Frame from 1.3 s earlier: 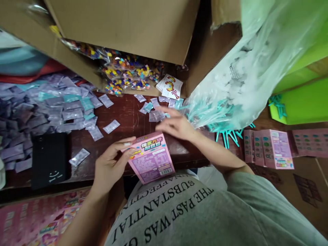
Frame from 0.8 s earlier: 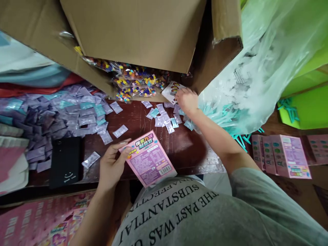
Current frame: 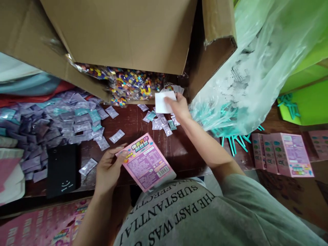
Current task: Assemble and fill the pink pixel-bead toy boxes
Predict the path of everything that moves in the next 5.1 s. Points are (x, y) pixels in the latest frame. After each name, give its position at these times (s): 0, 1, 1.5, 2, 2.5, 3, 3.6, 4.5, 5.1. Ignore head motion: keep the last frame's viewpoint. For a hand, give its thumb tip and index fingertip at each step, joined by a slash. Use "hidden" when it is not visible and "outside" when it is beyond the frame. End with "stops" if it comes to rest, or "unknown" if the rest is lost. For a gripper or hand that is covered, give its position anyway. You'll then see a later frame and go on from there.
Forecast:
pink toy box: (146, 163) (145, 168) (145, 170) (148, 141) (176, 157) (177, 160) (178, 158) (175, 156) (176, 158)
white card with bead bag and grid: (166, 102) (195, 143) (230, 85) (273, 90) (226, 117) (213, 119) (220, 122) (224, 116) (216, 140)
right hand: (163, 97)/(167, 95) (185, 140)/(185, 130) (230, 81)/(231, 78) (269, 86)/(277, 72) (219, 114)/(221, 99) (206, 113)/(207, 100) (214, 111)/(214, 101) (222, 105)/(228, 95) (202, 131)/(198, 108)

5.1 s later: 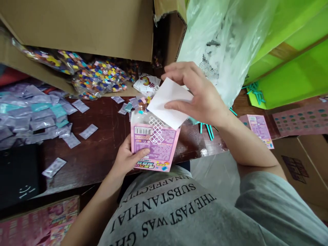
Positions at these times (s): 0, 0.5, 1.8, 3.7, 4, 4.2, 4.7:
pink toy box: (154, 145) (152, 149) (158, 148) hidden (161, 138) (155, 135) (165, 138)
white card with bead bag and grid: (167, 106) (186, 97) (165, 125) hidden hidden hidden hidden
teal plastic tool: hidden hidden hidden (221, 125) (178, 136) (146, 137) (160, 140)
left hand: (150, 149)/(143, 137) (150, 151)/(143, 143) (151, 155)/(145, 143) unknown
right hand: (162, 106)/(158, 85) (181, 97)/(181, 72) (169, 117)/(161, 108) (219, 126)/(215, 121) (197, 139)/(182, 128) (180, 135)/(172, 122) (175, 150)/(177, 148)

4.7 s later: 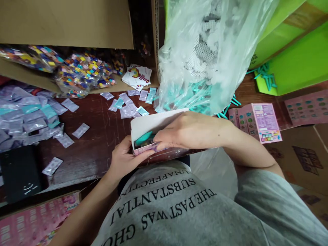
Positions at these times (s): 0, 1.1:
pink toy box: (154, 135) (153, 152)
left hand: (152, 149)/(142, 140) (141, 139)/(139, 140)
right hand: (160, 150)/(164, 146) (159, 140)/(161, 139)

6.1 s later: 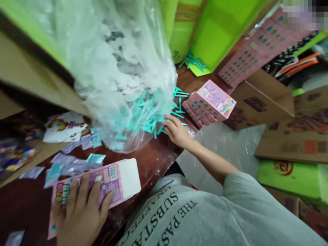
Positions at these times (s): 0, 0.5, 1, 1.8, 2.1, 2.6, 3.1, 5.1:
pink toy box: (97, 190) (106, 181) (106, 181) (106, 181) (106, 181) (106, 181) (98, 188) (100, 209)
white card with bead bag and grid: hidden hidden hidden (56, 134) (57, 132) outside (109, 165) hidden
large clear plastic bag of white grids: (123, 72) (117, 54) (111, 37) (43, 75) stops
left hand: (107, 199)/(97, 180) (160, 147)/(163, 137) (115, 94)/(116, 90) outside outside unknown

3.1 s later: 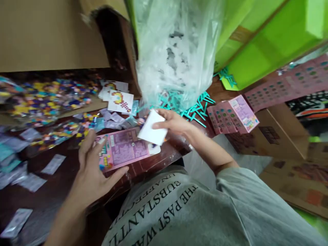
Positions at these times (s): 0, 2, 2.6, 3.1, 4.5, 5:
pink toy box: (126, 148) (119, 166) (135, 167) (140, 154) hidden hidden
white card with bead bag and grid: (153, 128) hidden (152, 123) (111, 118) hidden hidden
teal plastic tool: hidden hidden hidden hidden (156, 113) (149, 123)
left hand: (129, 164)/(109, 137) (108, 170)/(101, 161) (120, 177)/(117, 165) (126, 168)/(120, 156) unknown

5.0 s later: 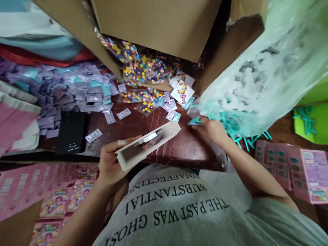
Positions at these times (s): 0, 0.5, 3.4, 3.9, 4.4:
pink toy box: hidden hidden outside (103, 118) (157, 139)
teal plastic tool: (195, 122) (152, 143) hidden hidden hidden
right hand: (194, 127)/(198, 126) (161, 139)/(155, 133) unknown

